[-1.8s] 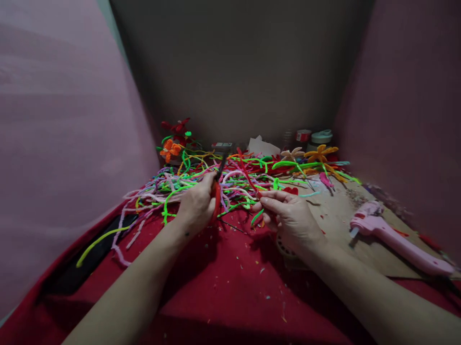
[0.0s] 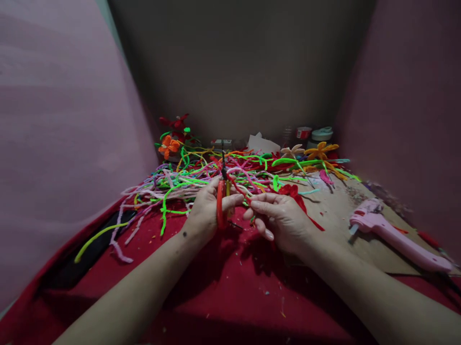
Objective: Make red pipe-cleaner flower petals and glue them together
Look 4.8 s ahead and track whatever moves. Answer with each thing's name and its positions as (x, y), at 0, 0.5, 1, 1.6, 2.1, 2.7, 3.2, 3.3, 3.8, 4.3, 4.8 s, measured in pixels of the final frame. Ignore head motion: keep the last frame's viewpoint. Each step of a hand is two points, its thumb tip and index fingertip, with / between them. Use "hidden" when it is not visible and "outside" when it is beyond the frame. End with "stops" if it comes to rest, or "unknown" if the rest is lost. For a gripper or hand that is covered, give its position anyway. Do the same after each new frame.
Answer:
red-handled scissors: (224, 184) (212, 182) (224, 185) (226, 185) (230, 187) (242, 195) (242, 194) (231, 188) (219, 185) (218, 183) (223, 186)
red pipe cleaner: (245, 196) (241, 205) (245, 206) (243, 206) (250, 193) (261, 184) (259, 170) (258, 176) (237, 197) (236, 196) (244, 190)
left hand: (245, 196)/(239, 189) (239, 191)/(228, 193) (246, 197)/(237, 185) (247, 197)/(238, 190) (246, 198)/(238, 189) (232, 210)/(246, 186) (239, 210)/(246, 187) (244, 203)/(242, 182) (241, 195)/(236, 190) (242, 194)/(236, 188) (244, 196)/(242, 183)
right hand: (251, 203)/(252, 204) (247, 214)/(248, 213) (246, 213)/(248, 216) (247, 212)/(250, 214) (255, 201)/(262, 203) (265, 191)/(273, 194) (264, 190)/(270, 192) (261, 192)/(264, 193) (249, 208)/(247, 212) (250, 206)/(251, 208) (245, 220)/(247, 221)

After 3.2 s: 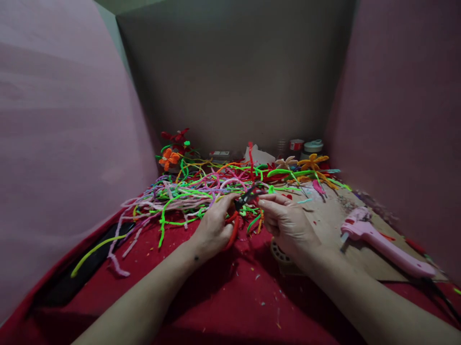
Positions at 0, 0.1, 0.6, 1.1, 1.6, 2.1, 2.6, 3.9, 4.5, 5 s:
red-handled scissors: (238, 204) (229, 199) (217, 196) (216, 195) (221, 197) (231, 204) (218, 197) (213, 195) (231, 205) (244, 209)
red pipe cleaner: (254, 182) (253, 187) (233, 207) (232, 207) (240, 200) (246, 194) (251, 193) (256, 200) stops
left hand: (236, 220)/(242, 198) (240, 214)/(238, 193) (237, 206)/(233, 201) (238, 205)/(233, 199) (240, 206)/(238, 194) (248, 222)/(242, 204) (234, 212)/(231, 196) (226, 204)/(220, 192) (248, 221)/(244, 203) (242, 224)/(243, 205)
right hand: (258, 201)/(264, 202) (256, 202)/(259, 203) (245, 218)/(243, 222) (246, 216)/(247, 218) (242, 230)/(243, 231) (246, 223)/(250, 227) (249, 225)/(251, 228) (245, 227)/(246, 232) (247, 224)/(249, 235) (248, 228)/(249, 236)

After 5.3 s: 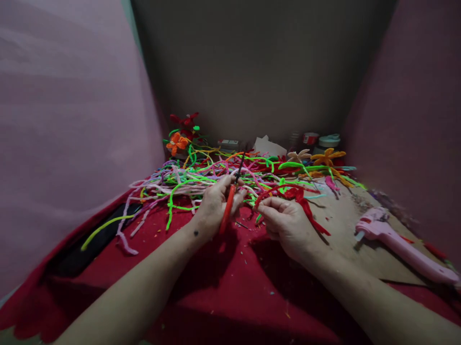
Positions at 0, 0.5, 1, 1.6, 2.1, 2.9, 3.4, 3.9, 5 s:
red-handled scissors: (234, 186) (234, 184) (230, 181) (239, 189) (239, 188) (242, 190) (238, 186) (245, 196) (248, 201)
red pipe cleaner: (271, 191) (266, 187) (257, 189) (265, 184) (277, 188) (285, 192) (294, 191) (311, 181) (310, 184)
left hand: (243, 193)/(241, 185) (255, 197)/(253, 184) (249, 195)/(248, 181) (256, 207)/(251, 190) (258, 209)/(253, 191) (259, 208)/(257, 191) (253, 201)/(250, 189) (242, 211)/(252, 194) (234, 211)/(246, 197)
right hand: (258, 206)/(262, 213) (260, 204)/(261, 215) (247, 219)/(255, 232) (250, 224)/(250, 236) (258, 202)/(253, 203) (260, 203)/(263, 202) (270, 194)/(276, 195) (290, 177)/(296, 179) (283, 182)/(289, 184)

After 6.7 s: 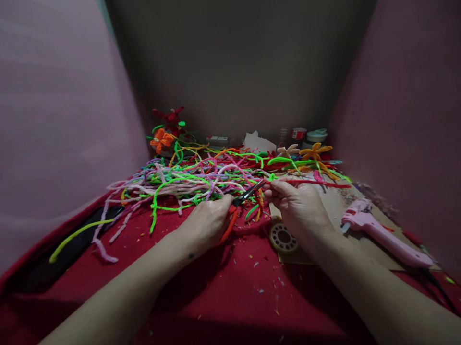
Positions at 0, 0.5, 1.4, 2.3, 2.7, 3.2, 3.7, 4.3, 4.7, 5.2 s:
red-handled scissors: (238, 202) (239, 204) (239, 204) (239, 204) (240, 205) (239, 203) (228, 190) (234, 193) (231, 189) (240, 199)
red pipe cleaner: (295, 182) (297, 181) (298, 182) (299, 183) (297, 182) (296, 184) (278, 191) (272, 186) (269, 191) (291, 174)
left hand: (230, 211)/(231, 210) (233, 215)/(237, 211) (230, 217)/(236, 212) (230, 217)/(237, 209) (228, 218)/(234, 213) (232, 213)/(237, 207) (249, 208)/(244, 194) (252, 217)/(251, 202) (249, 211)/(247, 193) (233, 211)/(242, 198)
right hand: (271, 181)/(275, 183) (269, 181)/(275, 184) (266, 184)/(274, 185) (266, 188)/(274, 186) (265, 186)/(270, 186) (264, 187)/(268, 187) (253, 203)/(256, 200) (248, 202)/(248, 199) (251, 204)/(253, 199) (268, 183)/(276, 179)

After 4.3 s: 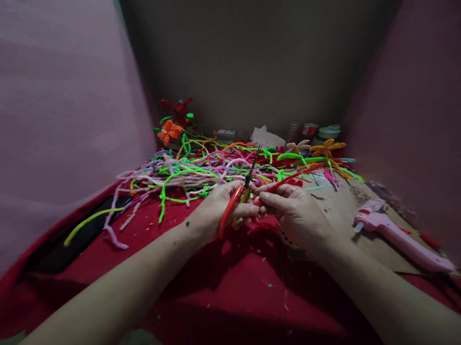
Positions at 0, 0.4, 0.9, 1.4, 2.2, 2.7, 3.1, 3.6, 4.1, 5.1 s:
red-handled scissors: (245, 186) (242, 182) (249, 193) (250, 196) (252, 197) (242, 183) (241, 184) (236, 179) (243, 186) (249, 195)
red pipe cleaner: (285, 180) (283, 185) (306, 168) (296, 173) (298, 175) (289, 180) (292, 183) (286, 180) (299, 173) (302, 172)
left hand: (265, 211)/(262, 196) (261, 204)/(258, 186) (242, 205)/(251, 191) (240, 204)/(250, 189) (243, 205)/(250, 201) (262, 202)/(260, 187) (262, 203)/(258, 187) (259, 195)/(250, 178) (242, 201)/(251, 188) (241, 206)/(251, 192)
right hand: (260, 195)/(259, 193) (263, 197)/(265, 193) (281, 177)/(290, 174) (285, 183)/(289, 181) (288, 187)/(293, 183) (275, 191)/(277, 187) (259, 196)/(261, 197) (261, 194)/(264, 193) (276, 180)/(281, 181) (277, 181)/(279, 180)

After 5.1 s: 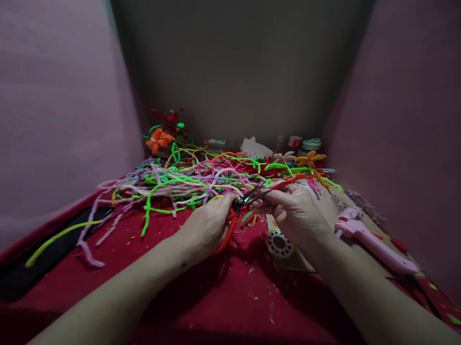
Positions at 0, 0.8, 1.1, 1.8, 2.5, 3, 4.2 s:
red-handled scissors: (237, 205) (237, 204) (226, 194) (229, 197) (227, 197) hidden (235, 208)
red pipe cleaner: (284, 184) (284, 186) (274, 188) (274, 187) (283, 185) (276, 187) (259, 196)
left hand: (229, 217)/(239, 202) (233, 215)/(237, 205) (246, 213)/(239, 195) (248, 219)/(243, 201) (243, 218)/(239, 205) unknown
right hand: (262, 192)/(263, 191) (265, 188)/(270, 191) (260, 196)/(263, 194) (261, 188)/(261, 194) (293, 165)/(295, 171) (290, 165)/(290, 172) (265, 181)/(267, 189)

